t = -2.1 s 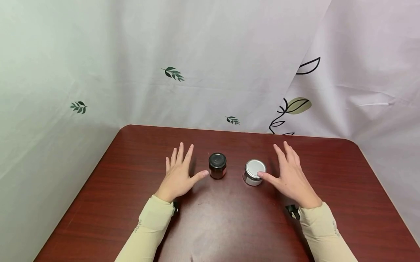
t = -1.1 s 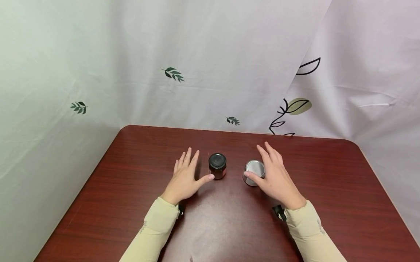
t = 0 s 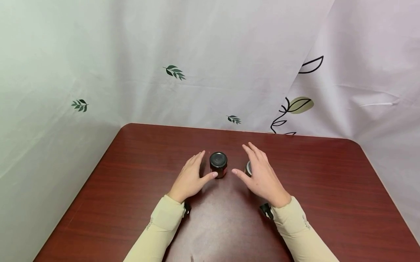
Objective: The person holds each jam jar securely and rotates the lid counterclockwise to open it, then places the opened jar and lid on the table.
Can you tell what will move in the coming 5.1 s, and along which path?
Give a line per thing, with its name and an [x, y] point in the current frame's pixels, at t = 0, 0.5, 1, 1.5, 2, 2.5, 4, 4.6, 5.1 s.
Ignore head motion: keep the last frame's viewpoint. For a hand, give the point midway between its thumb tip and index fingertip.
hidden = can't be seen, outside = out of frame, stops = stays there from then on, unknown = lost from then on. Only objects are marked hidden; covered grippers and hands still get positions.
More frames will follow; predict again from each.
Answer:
left hand: [207, 163] [210, 164] [213, 165] [214, 165] [214, 166] [215, 166] [216, 166] [215, 164] [214, 162]
right hand: [236, 159] [229, 158] [222, 159] [218, 158] [214, 159] [214, 159] [214, 160] [215, 158] [214, 155]

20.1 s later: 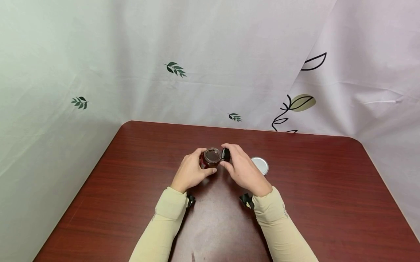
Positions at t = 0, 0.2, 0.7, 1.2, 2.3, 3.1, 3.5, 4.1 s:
black jar lid with white inside: [226, 155] [226, 155] [227, 156] [226, 158] [225, 160] [223, 164] [223, 166] hidden
right hand: [219, 154] [219, 154] [219, 156] [219, 157] [219, 160] [218, 164] [218, 165] unknown

